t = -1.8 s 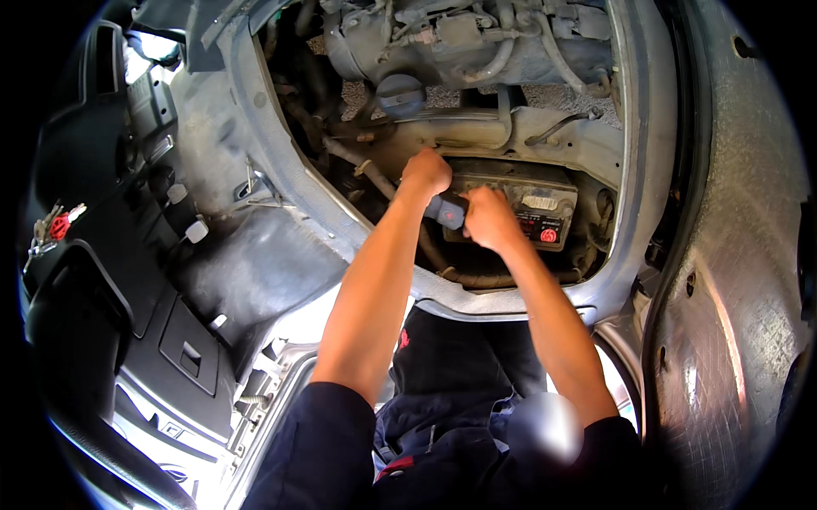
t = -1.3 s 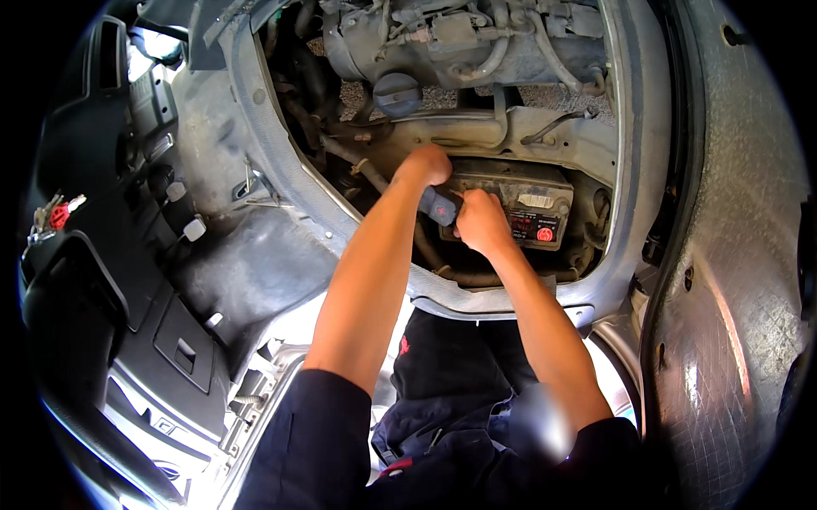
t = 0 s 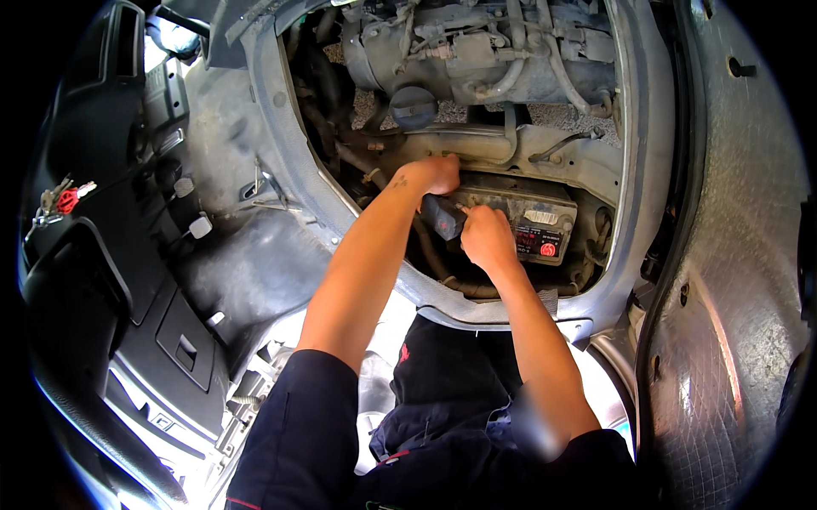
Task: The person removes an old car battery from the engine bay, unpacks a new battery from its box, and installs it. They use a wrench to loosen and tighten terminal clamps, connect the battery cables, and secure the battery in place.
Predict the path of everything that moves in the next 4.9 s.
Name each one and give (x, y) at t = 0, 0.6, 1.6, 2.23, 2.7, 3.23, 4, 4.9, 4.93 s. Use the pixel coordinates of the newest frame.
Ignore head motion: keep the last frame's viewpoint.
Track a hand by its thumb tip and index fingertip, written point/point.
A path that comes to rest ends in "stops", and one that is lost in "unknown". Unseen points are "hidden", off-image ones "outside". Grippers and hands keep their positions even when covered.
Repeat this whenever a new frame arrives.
old dusty car battery: (514, 222) (514, 222) (511, 222) (510, 216) (514, 217) (517, 216) (518, 244) (468, 435) (463, 435)
battery terminal clamp with gray cover: (444, 218) hidden hidden (437, 221) (437, 221) (433, 212) (425, 197) (506, 507) (506, 507)
left hand: (446, 178)/(445, 164) (469, 169)/(462, 162) (478, 228)/(454, 188) (456, 218)/(458, 193) (467, 215)/(460, 190) (487, 203)/(469, 186) (434, 193)/(441, 175) (392, 331)/(412, 336) (397, 333)/(414, 343)
right hand: (468, 215)/(469, 222) (426, 211)/(429, 205) (579, 198)/(557, 219) (578, 207)/(558, 208) (553, 233)/(544, 220) (551, 216)/(535, 218) (560, 252)/(554, 284) outside outside

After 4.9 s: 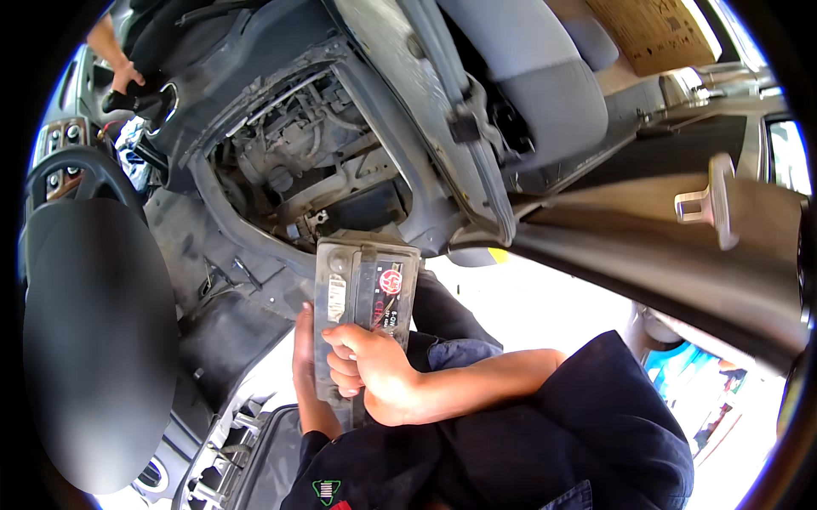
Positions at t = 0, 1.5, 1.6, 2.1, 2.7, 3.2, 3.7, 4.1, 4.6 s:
old dusty car battery: (363, 321) (520, 296) stops
cardboard insert with two holes: hidden (449, 262) (447, 262) (492, 302) (527, 317) (558, 303) (491, 286) (500, 282) (500, 282)
red terminal cap: hidden hidden hidden (473, 247) (473, 247) (473, 247) (473, 247) (467, 248) (493, 262)
blue terminal cap: hidden hidden hidden (493, 324) (513, 328) (541, 305) hidden hidden hidden
left hand: (310, 306)/(327, 313) (475, 281)/(454, 264) (473, 277)/(450, 260) (492, 308)/(486, 297) (512, 302)/(508, 293) (519, 324)/(518, 315) (466, 283)/(464, 279) (460, 250)/(457, 248) (468, 287)/(466, 286)
right hand: (327, 333)/(362, 353) (525, 299)/(526, 306) (524, 296)/(526, 303) (513, 308)/(512, 300) (537, 320)/(537, 318) (559, 305)/(557, 305) (497, 291)/(502, 289) (508, 283)/(510, 278) (468, 282)/(464, 283)

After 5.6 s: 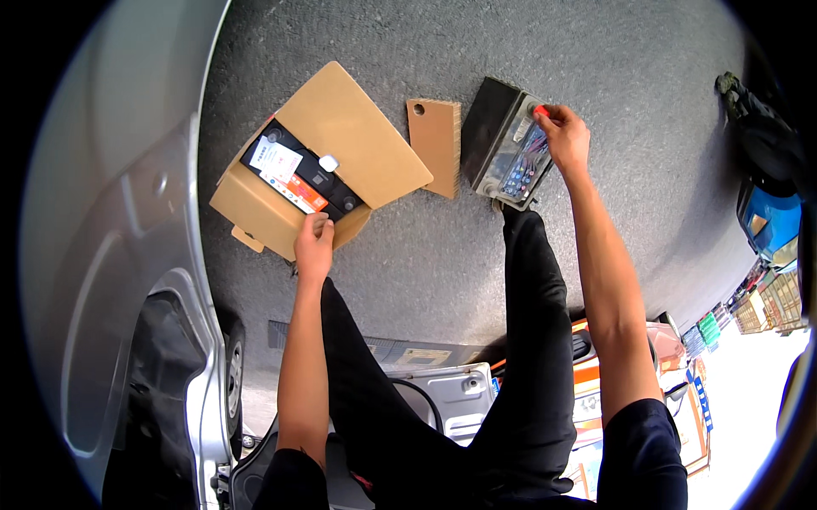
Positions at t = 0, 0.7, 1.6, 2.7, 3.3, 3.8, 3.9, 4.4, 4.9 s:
cardboard insert with two holes: (434, 145) (434, 145) (434, 145) (410, 151) (413, 233) (526, 316) (598, 349) outside (376, 504)
red terminal cap: (540, 112) (496, 194) (493, 192) (500, 190) stops
white paper slip: (276, 159) (276, 159) (279, 160) (536, 154) (498, 250) (640, 469) (697, 450) outside outside
left hand: (329, 222)/(326, 217) (342, 220)/(336, 216) (297, 167)/(265, 157) (398, 174)/(410, 173) (379, 272)/(383, 263) (418, 321)/(398, 270) (493, 428)/(497, 391) outside (433, 485)/(451, 484)
right hand: (538, 115)/(544, 110) (495, 194)/(505, 190) (488, 191)/(507, 173) (528, 158)/(529, 160) (485, 248)/(479, 230) (661, 408)/(671, 388) (731, 390)/(743, 370) unknown

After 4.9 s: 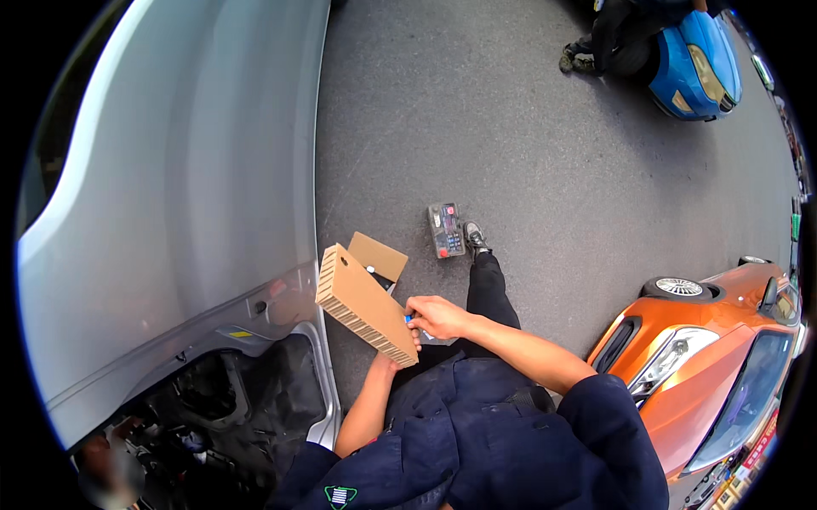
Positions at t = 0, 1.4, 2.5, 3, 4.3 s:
cardboard insert with two holes: (368, 307) (410, 252) (416, 267) (413, 261) (435, 243)
blue terminal cap: (410, 319) (409, 277) (419, 291) (416, 277) (428, 214)
white paper slip: (428, 335) hidden hidden (430, 296) (477, 253)
left hand: (398, 321)/(409, 326) (417, 288)/(415, 290) (423, 296)/(425, 298) (415, 291)/(417, 295) (435, 276)/(435, 274)
right hand: (411, 322)/(412, 314) (420, 283)/(420, 262) (433, 306)/(425, 293) (427, 292)/(425, 282) (462, 234)/(465, 241)

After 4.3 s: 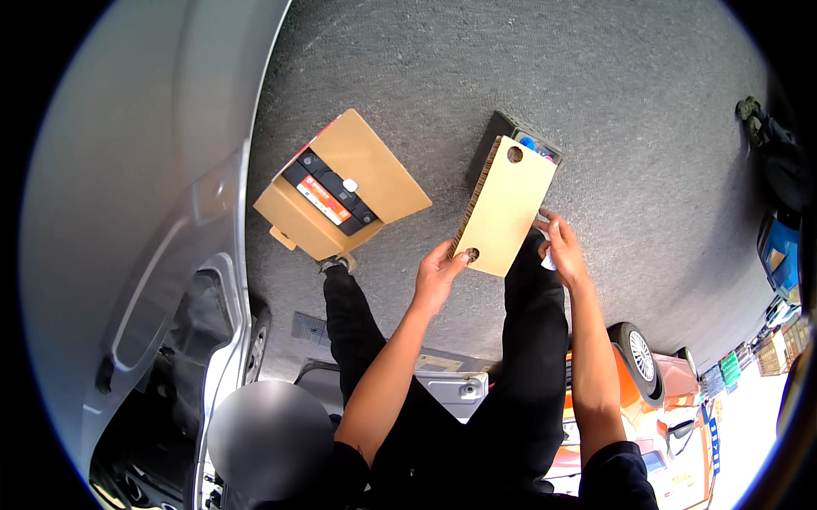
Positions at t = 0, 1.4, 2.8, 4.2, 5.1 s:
cardboard insert with two holes: (506, 205) (526, 190) (517, 188) stops
cardboard battery box: (338, 187) (338, 187) (338, 187) (338, 187) (421, 316)
new black car battery: (329, 193) (329, 193) (329, 193) (329, 193) (399, 339)
white paper slip: (549, 260) hidden hidden (441, 245) hidden
left hand: (467, 255)/(465, 240) (490, 230)/(479, 206) (405, 222)/(407, 216) (328, 216)/(305, 197) (328, 301)/(337, 298)
right hand: (553, 218)/(541, 216) (533, 197)/(545, 204) (504, 165)/(515, 169) (338, 217)/(345, 196) (384, 361)/(395, 366)

